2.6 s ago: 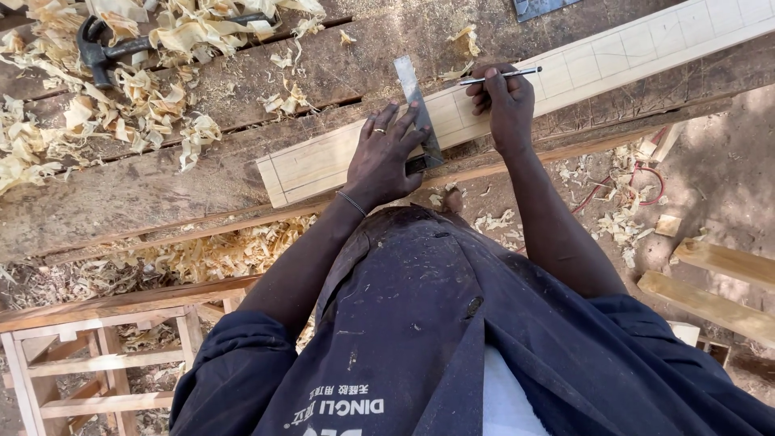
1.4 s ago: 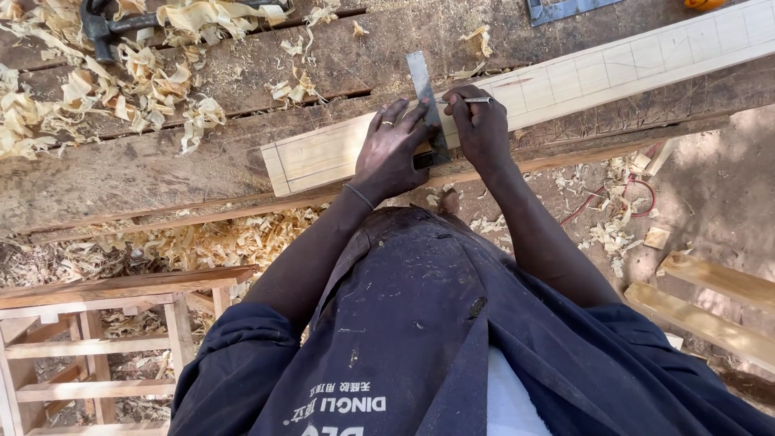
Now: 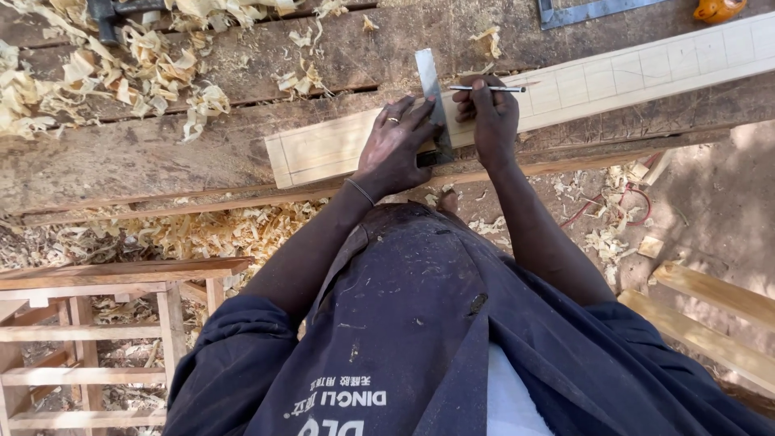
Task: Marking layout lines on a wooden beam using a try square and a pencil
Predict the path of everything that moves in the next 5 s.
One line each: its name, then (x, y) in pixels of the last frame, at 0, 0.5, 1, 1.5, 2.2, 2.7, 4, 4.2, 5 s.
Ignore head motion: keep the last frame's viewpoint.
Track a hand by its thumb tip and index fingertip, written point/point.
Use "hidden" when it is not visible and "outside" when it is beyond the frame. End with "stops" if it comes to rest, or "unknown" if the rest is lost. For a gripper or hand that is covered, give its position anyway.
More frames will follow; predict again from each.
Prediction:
small metal try square: (435, 107) (410, 112) (407, 112) (406, 112) (407, 109) (407, 111) (378, 118) stops
silver pencil: (488, 88) (485, 90) (482, 90) (455, 92) (448, 116) (457, 99) stops
left hand: (424, 173)/(440, 124) (407, 175)/(420, 129) (404, 173)/(415, 132) (413, 157)/(414, 133) (402, 171)/(409, 138) (404, 173)/(411, 137) (378, 184)/(386, 142) stops
right hand: (480, 80)/(463, 86) (476, 83)/(460, 87) (474, 82)/(458, 89) (446, 86)/(431, 93) (436, 112)/(427, 124) (450, 91)/(434, 91) (447, 95)/(433, 96) stops

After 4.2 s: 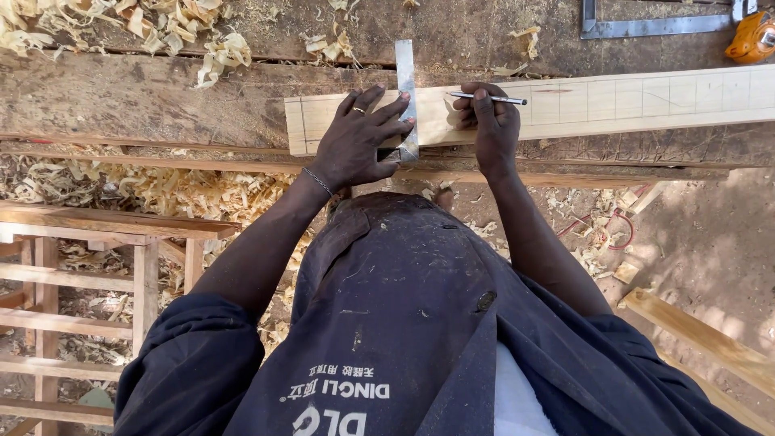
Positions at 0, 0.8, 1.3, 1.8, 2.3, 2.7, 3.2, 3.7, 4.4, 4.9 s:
small metal try square: (407, 103) (408, 102) (406, 102) (407, 101) (407, 100) (407, 100) (402, 99) (367, 99) (379, 102) (375, 101)
silver pencil: (488, 98) (486, 98) (475, 95) (449, 93) (448, 117) (457, 84) (463, 81) (465, 78) (467, 86) (427, 94)
left hand: (394, 169)/(408, 129) (396, 169)/(409, 131) (392, 164)/(408, 131) (393, 167)/(412, 126) (394, 165)/(408, 133) (403, 166)/(412, 126) (390, 166)/(402, 127) (370, 165)/(372, 128) (380, 170)/(383, 128) (371, 171)/(380, 129)
right hand: (483, 90)/(466, 88) (481, 90)/(464, 90) (468, 88)/(451, 90) (440, 86)/(426, 90) (433, 115)/(423, 128) (449, 77)/(433, 80) (457, 73)/(440, 77) (459, 67)/(441, 72) (460, 78)/(442, 80) (420, 86)/(403, 89)

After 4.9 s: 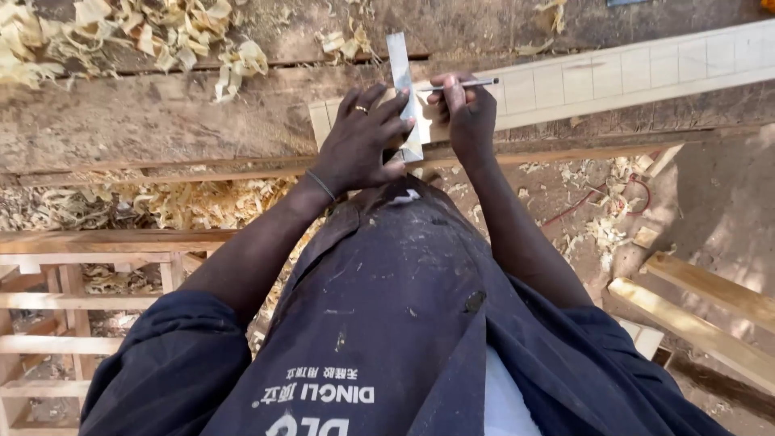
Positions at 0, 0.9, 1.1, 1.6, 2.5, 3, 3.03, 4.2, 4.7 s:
small metal try square: (404, 98) (405, 99) (404, 100) (405, 100) (375, 105) stops
silver pencil: (459, 85) (447, 110) (445, 118) (448, 92) (459, 85) (455, 83) (456, 83) (413, 119) (411, 116)
left hand: (406, 170)/(412, 126) (405, 173)/(409, 127) (403, 174)/(411, 125) (404, 169)/(415, 121) (374, 176)/(381, 135) (372, 177)/(379, 137) (371, 177)/(379, 137) (382, 181)/(383, 130) (379, 186)/(380, 132)
right hand: (452, 77)/(433, 82) (435, 106)/(422, 113) (434, 114)/(424, 125) (436, 92)/(425, 108) (449, 77)/(435, 79) (447, 74)/(431, 78) (447, 74)/(431, 78) (399, 118)/(392, 127) (398, 115)/(392, 131)

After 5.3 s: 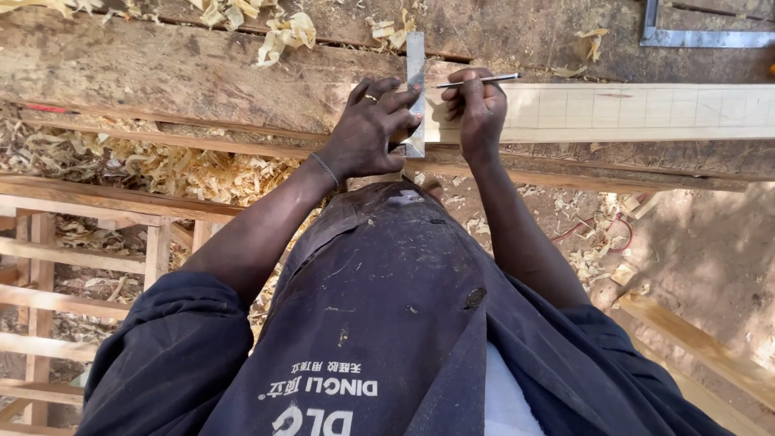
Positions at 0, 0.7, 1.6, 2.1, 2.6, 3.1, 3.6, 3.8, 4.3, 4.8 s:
small metal try square: (415, 96) (383, 97) stops
silver pencil: (478, 80) (482, 82) (480, 81) (477, 81) (441, 84) (432, 93) (430, 112) (429, 102) (434, 107) (458, 88)
left hand: (405, 164)/(419, 122) (373, 160)/(384, 128) (373, 165)/(386, 123) (377, 165)/(390, 122) (378, 162)/(387, 119) (379, 162)/(387, 117) (374, 161)/(389, 118) stops
right hand: (472, 74)/(453, 80) (475, 73)/(455, 80) (471, 74)/(452, 82) (469, 73)/(451, 83) (432, 78)/(418, 82) (420, 88)/(408, 92) (416, 111)/(406, 124) (416, 100)/(405, 114) (419, 105)/(407, 118) (449, 77)/(434, 71)

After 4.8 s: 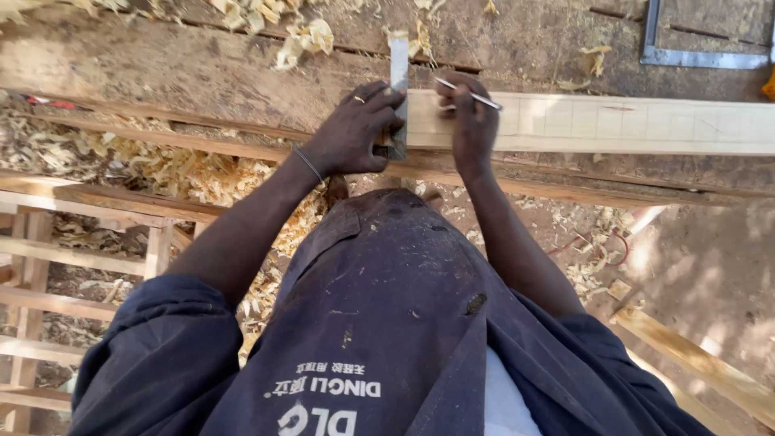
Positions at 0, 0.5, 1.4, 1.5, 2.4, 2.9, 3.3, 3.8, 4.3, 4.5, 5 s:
small metal try square: (398, 99) (391, 98) (396, 20) (395, 17) (386, 18) (395, 19) stops
silver pencil: (469, 94) (502, 98) (513, 105) (514, 103) (498, 115) stops
left hand: (389, 165)/(401, 126) (382, 146)/(387, 132) (391, 73)/(399, 65) (400, 77)/(406, 74) (407, 83)/(408, 78) stops
right hand: (460, 84)/(445, 78) (502, 89)/(481, 83) (506, 95)/(486, 93) (505, 94)/(484, 96) (484, 101)/(473, 106) stops

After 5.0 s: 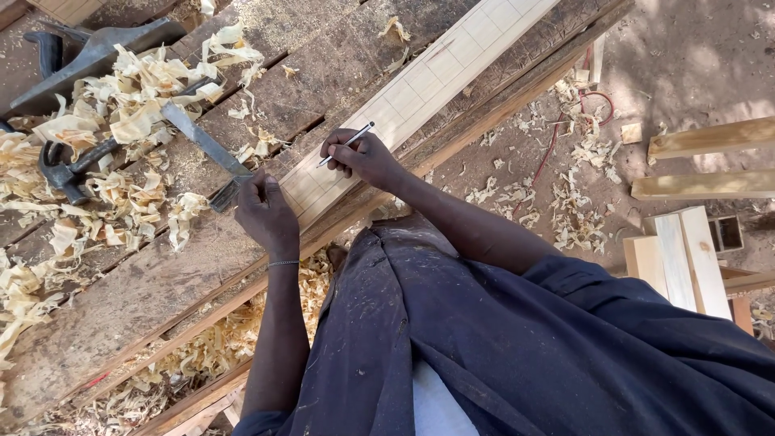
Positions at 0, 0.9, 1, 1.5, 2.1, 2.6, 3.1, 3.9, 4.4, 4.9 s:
silver pencil: (346, 144) (356, 144) (372, 154) (434, 167) (477, 133) (540, 99) (542, 100) (507, 106) hidden hidden
long pale wooden beam with pencil lines: (421, 90) (421, 90) (421, 90) (421, 94) (457, 63) (478, 43) (535, 22) (512, 49) (521, 58) (531, 29)
left hand: (269, 177)/(265, 172) (275, 176)/(270, 172) (279, 178)/(273, 173) (284, 174)/(276, 173) (266, 175)/(264, 181) (266, 195)/(266, 202) (298, 235)/(302, 245) (312, 218)/(309, 221) (303, 248)/(315, 253) (275, 219)/(280, 213)
right hand: (329, 147)/(324, 153) (338, 148)/(332, 155) (353, 158)/(346, 166) (418, 165)/(410, 171) (464, 131)/(454, 140) (532, 91)/(514, 102) (532, 90)/(516, 97) (529, 78)/(512, 87) (531, 88)/(518, 95) (542, 51)/(532, 56)

